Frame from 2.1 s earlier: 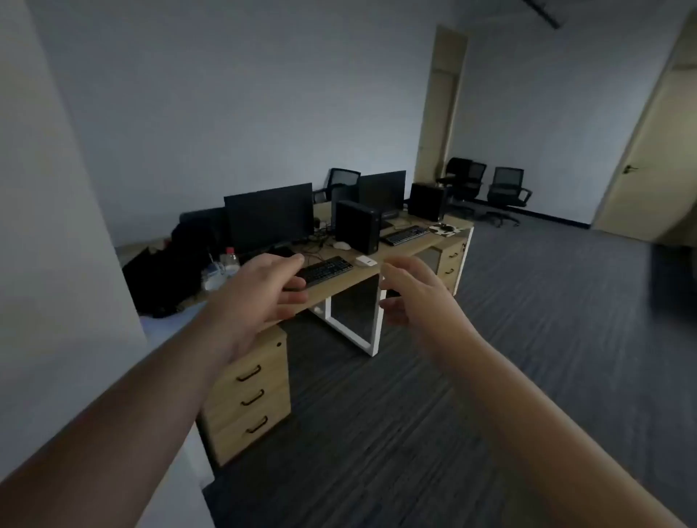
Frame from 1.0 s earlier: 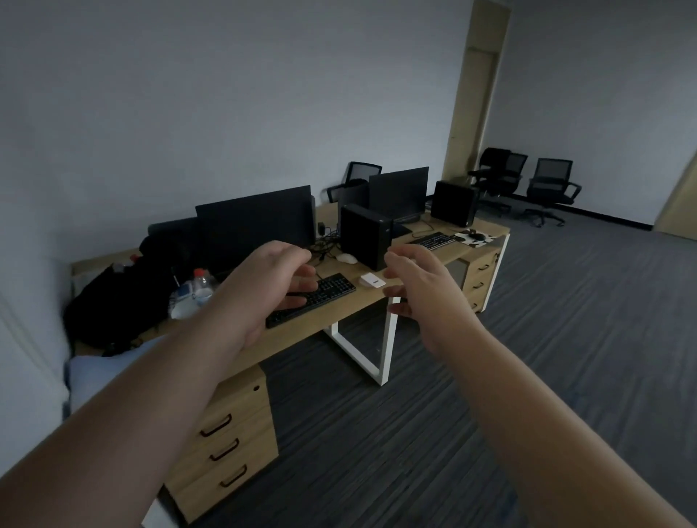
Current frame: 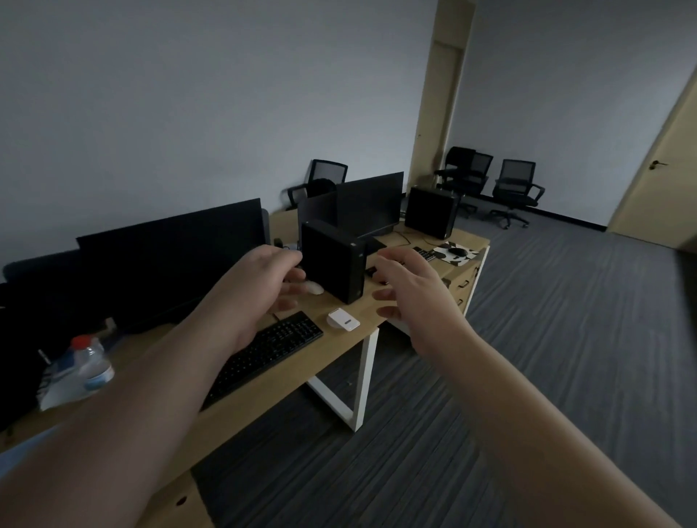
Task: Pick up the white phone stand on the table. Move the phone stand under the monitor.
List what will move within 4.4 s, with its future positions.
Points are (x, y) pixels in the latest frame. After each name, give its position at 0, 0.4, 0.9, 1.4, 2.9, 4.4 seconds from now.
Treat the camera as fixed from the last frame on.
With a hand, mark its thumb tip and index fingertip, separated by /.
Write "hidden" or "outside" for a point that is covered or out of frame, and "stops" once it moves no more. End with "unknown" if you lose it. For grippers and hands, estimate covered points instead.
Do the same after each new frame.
left hand: (296, 254)/(302, 260) (363, 235)/(362, 239) (379, 209)/(376, 213) (339, 190)/(340, 191) (331, 267)/(328, 269) (334, 308)/(330, 313)
right hand: (378, 256)/(373, 252) (419, 231)/(414, 227) (423, 210)/(418, 207) (379, 186)/(374, 184) (347, 257)/(341, 258) (348, 310)/(338, 301)

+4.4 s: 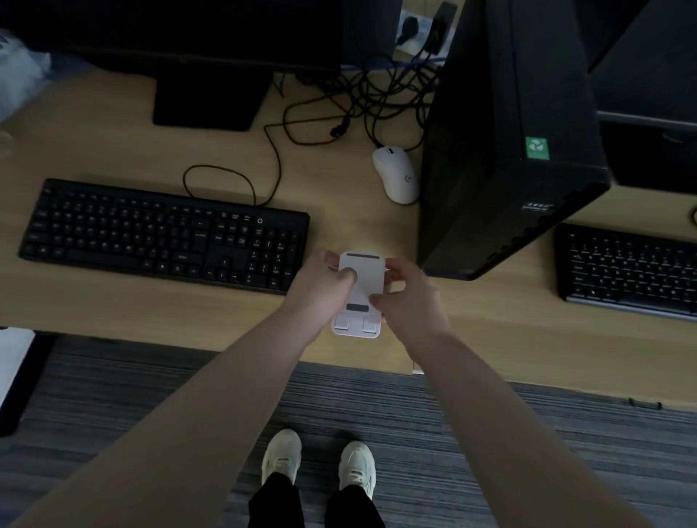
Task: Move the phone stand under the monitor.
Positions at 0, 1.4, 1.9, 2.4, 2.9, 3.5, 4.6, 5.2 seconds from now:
white folding phone stand: (359, 294) outside hidden hidden hidden hidden outside outside

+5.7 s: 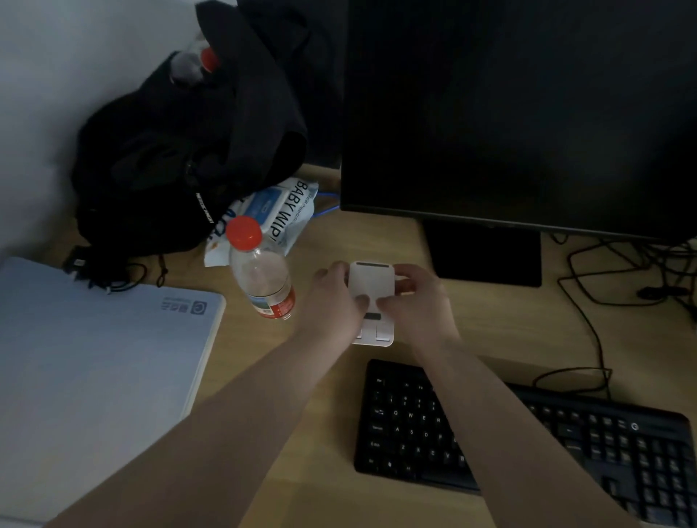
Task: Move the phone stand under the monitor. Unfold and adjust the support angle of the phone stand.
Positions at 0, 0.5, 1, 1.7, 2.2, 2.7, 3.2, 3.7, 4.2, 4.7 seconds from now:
white folding phone stand: (371, 303) (372, 296) (370, 299) (374, 297) (386, 291) (379, 288) (386, 266) (388, 266) (403, 263) (405, 268)
left hand: (363, 293)/(351, 273) (363, 286)/(353, 268) (362, 290)/(351, 272) (368, 279)/(340, 257) (398, 290)/(361, 260) (395, 285)/(363, 261) (385, 248)/(397, 231) (384, 239)/(391, 239) (387, 224)/(394, 233) (384, 209)/(397, 221)
right hand: (385, 305)/(387, 268) (385, 298)/(385, 265) (384, 301)/(380, 270) (417, 280)/(429, 253) (414, 284)/(421, 254) (417, 278)/(424, 252) (390, 241)/(400, 206) (393, 247)/(405, 213) (426, 257)/(435, 226) (432, 286)/(438, 256)

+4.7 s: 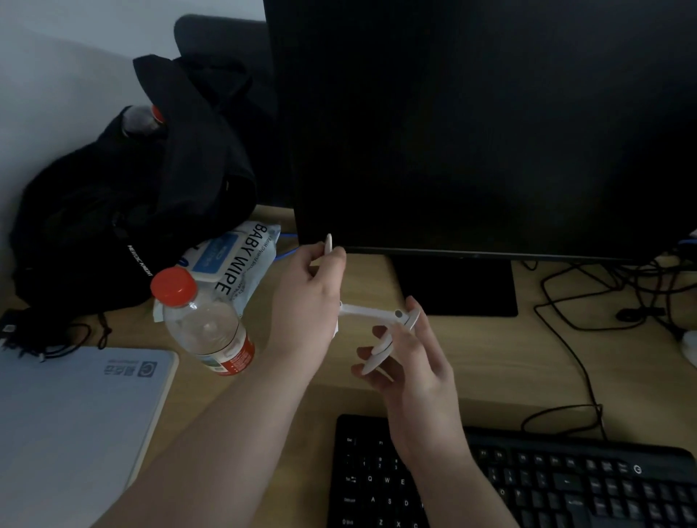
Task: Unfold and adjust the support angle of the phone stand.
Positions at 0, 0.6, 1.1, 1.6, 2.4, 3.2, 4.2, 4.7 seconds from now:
white folding phone stand: (363, 310) (353, 283) (357, 289) (368, 286) (353, 294) (352, 302) stops
left hand: (337, 249)/(350, 260) (361, 273)/(331, 230) (348, 302)/(350, 285) (358, 300)/(365, 285) (342, 317)/(343, 286) (337, 307)/(344, 325) (335, 310)/(340, 325) (334, 345)/(341, 330)
right hand: (392, 329)/(401, 294) (396, 301)/(374, 278) (362, 312)/(345, 301) (360, 316)/(347, 308) (382, 308)/(367, 303) (370, 302)/(357, 331) (355, 324)/(352, 331) (362, 304)/(356, 330)

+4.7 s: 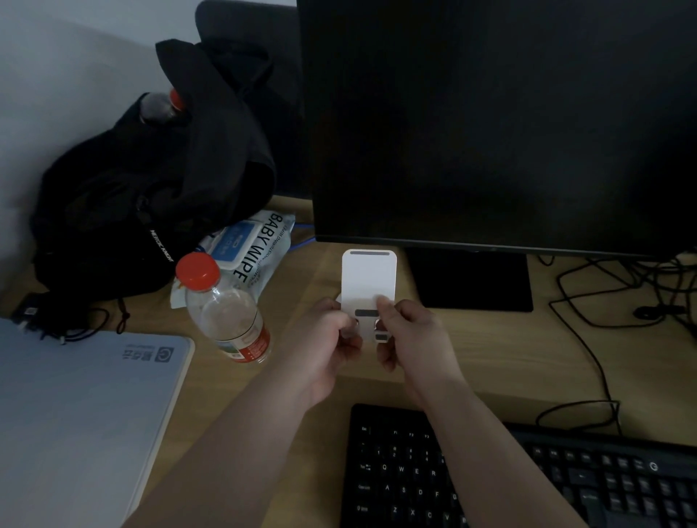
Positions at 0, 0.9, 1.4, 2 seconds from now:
left hand: (350, 335)/(357, 321) (349, 310)/(348, 324) (350, 313)/(358, 315) (348, 306)/(345, 309)

